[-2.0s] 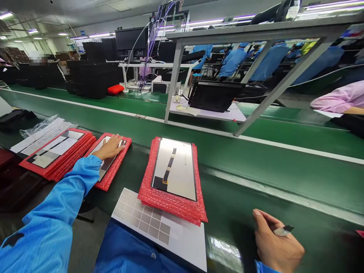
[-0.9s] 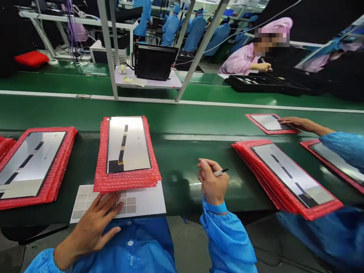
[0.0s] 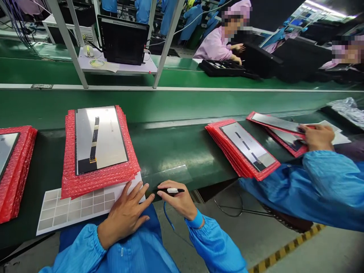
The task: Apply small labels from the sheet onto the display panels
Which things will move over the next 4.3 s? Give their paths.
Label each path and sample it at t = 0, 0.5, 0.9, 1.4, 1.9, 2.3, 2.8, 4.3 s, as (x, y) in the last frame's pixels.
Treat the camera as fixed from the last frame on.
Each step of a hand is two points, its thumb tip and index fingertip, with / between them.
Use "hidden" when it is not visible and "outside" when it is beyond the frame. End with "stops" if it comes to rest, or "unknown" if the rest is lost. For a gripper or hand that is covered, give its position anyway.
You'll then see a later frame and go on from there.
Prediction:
black tweezers with white tape wrap: (172, 190) (170, 191) (170, 190) (170, 190) (175, 186) (175, 168) (117, 148) (112, 146)
small yellow translucent tape piece: hidden hidden hidden (151, 192) (156, 189) (143, 172) (89, 160) (90, 159)
left hand: (146, 214)/(155, 195) (146, 214)/(155, 195) (145, 214)/(155, 196) (147, 215)/(155, 195) (146, 216)/(155, 196) (122, 224)/(130, 216) (76, 188)/(85, 169) (75, 186)/(84, 169)
right hand: (158, 190)/(158, 189) (156, 191)/(156, 190) (157, 190)/(156, 190) (157, 190)/(156, 190) (159, 188)/(161, 188) (155, 168)/(161, 168) (98, 153)/(107, 152) (95, 150)/(105, 151)

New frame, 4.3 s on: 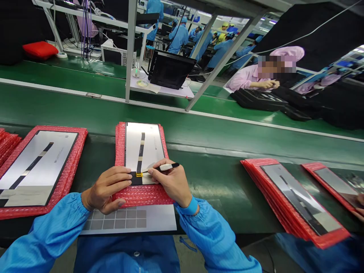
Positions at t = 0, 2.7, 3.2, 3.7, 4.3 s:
black tweezers with white tape wrap: (163, 168) (166, 169) (168, 170) (224, 205) (168, 216)
right hand: (147, 168)/(153, 170) (148, 168)/(155, 169) (150, 169)/(156, 170) (206, 192)/(206, 193) (155, 214)/(156, 214)

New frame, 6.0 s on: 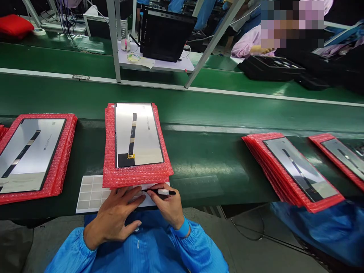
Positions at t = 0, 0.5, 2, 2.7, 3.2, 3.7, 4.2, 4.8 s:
black tweezers with white tape wrap: (162, 192) (160, 194) (161, 149) stops
small grey square label: (140, 193) (139, 193) (132, 157) stops
left hand: (135, 219)/(145, 197) (135, 221)/(145, 196) (115, 180)/(125, 162) (116, 178)/(125, 161) (117, 177)/(125, 160) (117, 177)/(125, 161) (117, 177)/(125, 160) (119, 182)/(129, 160)
right hand: (150, 190)/(150, 190) (149, 192)/(149, 193) (145, 152)/(152, 153) (143, 151)/(150, 152) stops

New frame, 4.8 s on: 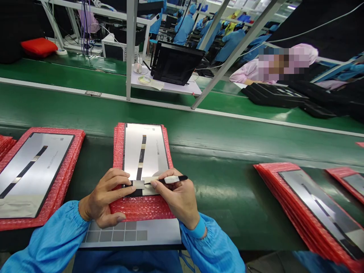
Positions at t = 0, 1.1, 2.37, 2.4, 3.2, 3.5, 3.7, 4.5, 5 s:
black tweezers with white tape wrap: (169, 180) (168, 179) (174, 178) (175, 178) (175, 174) (176, 175) (174, 177) (174, 179) (166, 181)
left hand: (124, 217)/(136, 189) (124, 221)/(137, 191) (137, 230)/(148, 190) (137, 231)/(148, 190) (130, 217)/(139, 189) (129, 227)/(136, 193) (126, 231)/(136, 195) (126, 224)/(141, 196) (126, 224)/(137, 194)
right hand: (152, 180)/(158, 182) (152, 179)/(158, 182) (157, 174)/(163, 178) (157, 174)/(163, 177) (157, 173)/(163, 173) (156, 174)/(162, 174) (157, 176)/(162, 177) (159, 176)/(165, 179) (151, 181)/(154, 182)

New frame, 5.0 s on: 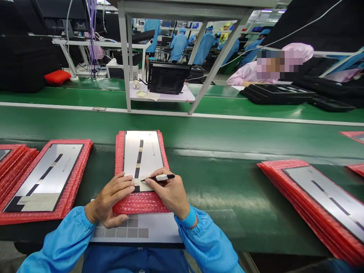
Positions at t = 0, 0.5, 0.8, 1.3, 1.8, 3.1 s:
black tweezers with white tape wrap: (160, 177) (160, 179) (165, 177) (180, 182) stops
left hand: (126, 217)/(135, 189) (125, 215)/(134, 189) (121, 213)/(129, 187) (119, 165)/(117, 165) (122, 161)/(119, 164) (122, 159)/(118, 164)
right hand: (146, 178)/(150, 180) (146, 179)/(150, 181) (151, 176)/(154, 179) (169, 180)/(170, 184) (164, 184)/(169, 185) (163, 190)/(165, 185)

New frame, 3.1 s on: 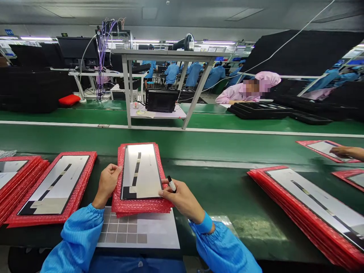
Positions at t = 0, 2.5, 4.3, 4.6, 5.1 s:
black tweezers with white tape wrap: (172, 185) (204, 188) hidden (203, 221) (215, 222)
display panel on red bubble wrap: (141, 171) (68, 177) (72, 176) stops
left hand: (124, 166)/(120, 171) (76, 187)/(67, 174) (138, 259)/(146, 238) (137, 253)/(144, 238) (172, 262)/(176, 239)
right hand: (159, 191)/(160, 188) (191, 181)/(192, 183) unknown

